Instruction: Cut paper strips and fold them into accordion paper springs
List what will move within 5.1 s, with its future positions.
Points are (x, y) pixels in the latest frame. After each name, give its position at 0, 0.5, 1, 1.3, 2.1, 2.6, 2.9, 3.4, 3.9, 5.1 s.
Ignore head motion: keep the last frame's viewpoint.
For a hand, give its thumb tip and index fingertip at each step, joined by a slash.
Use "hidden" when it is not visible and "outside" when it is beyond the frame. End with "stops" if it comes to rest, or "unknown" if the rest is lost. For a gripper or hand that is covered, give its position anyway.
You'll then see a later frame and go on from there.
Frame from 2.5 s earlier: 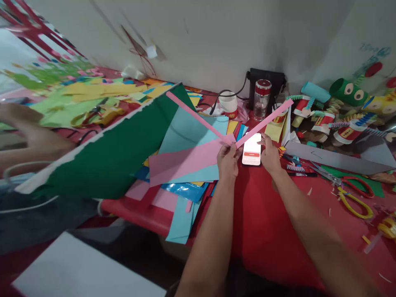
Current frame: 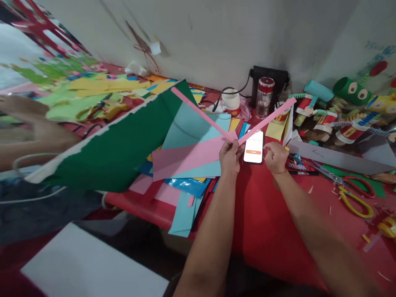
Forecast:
joined pink paper strips: (236, 143) (234, 141) (261, 148) (318, 183) (317, 186) (319, 188) (321, 187) (319, 188) (322, 189) (310, 185)
left hand: (239, 137)/(235, 143) (236, 135)/(233, 143) (265, 145)/(259, 150) (333, 185)/(321, 183) (324, 187)/(317, 183) (324, 186)/(315, 184) (325, 191)/(318, 186) (322, 191)/(315, 185) (323, 192)/(318, 185) (315, 188)/(308, 179)
right hand: (270, 151)/(261, 150) (298, 152)/(284, 153) (308, 208)/(299, 203) (321, 190)/(315, 187) (321, 188)/(317, 185) (324, 189)/(319, 187) (324, 188)/(319, 187) (324, 187)/(317, 188) (324, 189)/(321, 190) (315, 188)/(313, 182)

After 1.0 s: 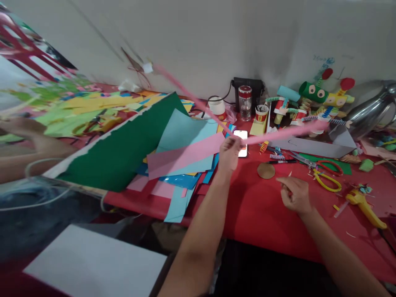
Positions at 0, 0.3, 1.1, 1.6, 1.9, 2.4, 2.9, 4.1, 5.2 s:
joined pink paper strips: (240, 141) (289, 164) (289, 168) (291, 169) (292, 168) (291, 169) (294, 170) (285, 168) (291, 169)
left hand: (242, 138)/(238, 143) (297, 163)/(291, 164) (294, 167)/(289, 166) (293, 166)/(288, 167) (295, 170)/(291, 168) (293, 171)/(288, 168) (294, 172)/(291, 168) (287, 169)/(282, 163) (293, 172)/(287, 168)
right hand: (283, 186)/(274, 182) (291, 170)/(289, 170) (292, 168)/(291, 168) (293, 168)/(292, 168) (294, 168)/(292, 169) (294, 167)/(290, 170) (294, 169)/(293, 171) (288, 170)/(287, 166) (292, 170)/(291, 171)

